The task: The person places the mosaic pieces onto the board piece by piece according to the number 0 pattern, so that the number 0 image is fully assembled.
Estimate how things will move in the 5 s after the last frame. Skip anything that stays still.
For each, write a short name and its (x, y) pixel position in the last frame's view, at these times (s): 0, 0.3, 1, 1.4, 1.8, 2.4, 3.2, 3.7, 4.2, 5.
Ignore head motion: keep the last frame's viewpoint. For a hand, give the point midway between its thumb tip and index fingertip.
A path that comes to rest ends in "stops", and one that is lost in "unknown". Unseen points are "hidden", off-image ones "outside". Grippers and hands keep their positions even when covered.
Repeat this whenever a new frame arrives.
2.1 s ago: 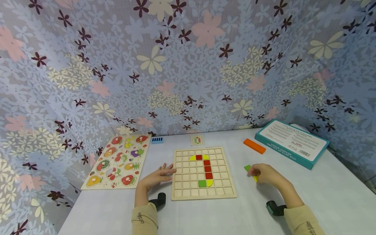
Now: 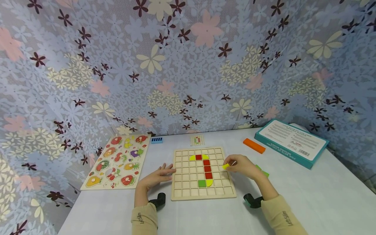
yellow quarter-circle mosaic piece: (226, 166) (221, 167) (206, 172) (199, 178) (194, 182) stops
right hand: (229, 166) (224, 167) (209, 171) (202, 176) (198, 180) (199, 182) (202, 174) (216, 169) (230, 167) (249, 166)

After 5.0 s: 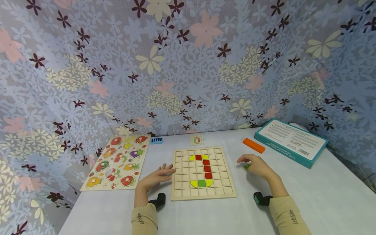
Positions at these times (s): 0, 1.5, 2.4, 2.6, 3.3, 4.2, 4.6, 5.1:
green square mosaic piece: (247, 167) (243, 165) (223, 159) (217, 159) (201, 160) (192, 163) stops
right hand: (248, 166) (243, 165) (226, 158) (221, 158) (206, 157) (198, 160) stops

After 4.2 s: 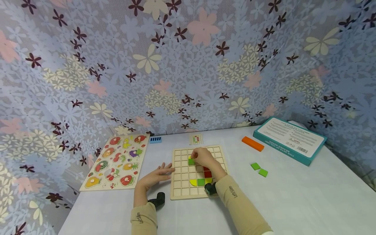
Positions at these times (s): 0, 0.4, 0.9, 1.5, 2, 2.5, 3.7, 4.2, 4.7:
green square mosaic piece: (256, 166) (256, 166) (256, 166) (256, 166) (256, 166) (256, 166) hidden (251, 164) (245, 159)
right hand: (197, 159) (198, 160) (197, 161) (206, 159) (215, 158) (226, 157) (254, 164) (252, 163) (247, 159)

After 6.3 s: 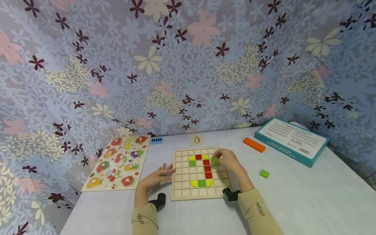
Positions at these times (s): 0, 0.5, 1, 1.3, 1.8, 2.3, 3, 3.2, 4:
green square mosaic piece: (214, 162) (199, 167) (193, 168) stops
right hand: (219, 159) (204, 163) (198, 165) (198, 166) (198, 168) (203, 165) (225, 163) (232, 162) (261, 167)

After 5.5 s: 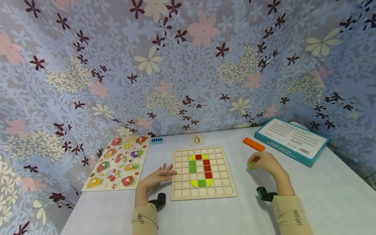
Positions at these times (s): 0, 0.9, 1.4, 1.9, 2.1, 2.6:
green square mosaic piece: (251, 166) (225, 167) (215, 168) (203, 169) (199, 169) (193, 174)
right hand: (253, 165) (228, 164) (218, 164) (205, 166) (202, 167) (199, 170)

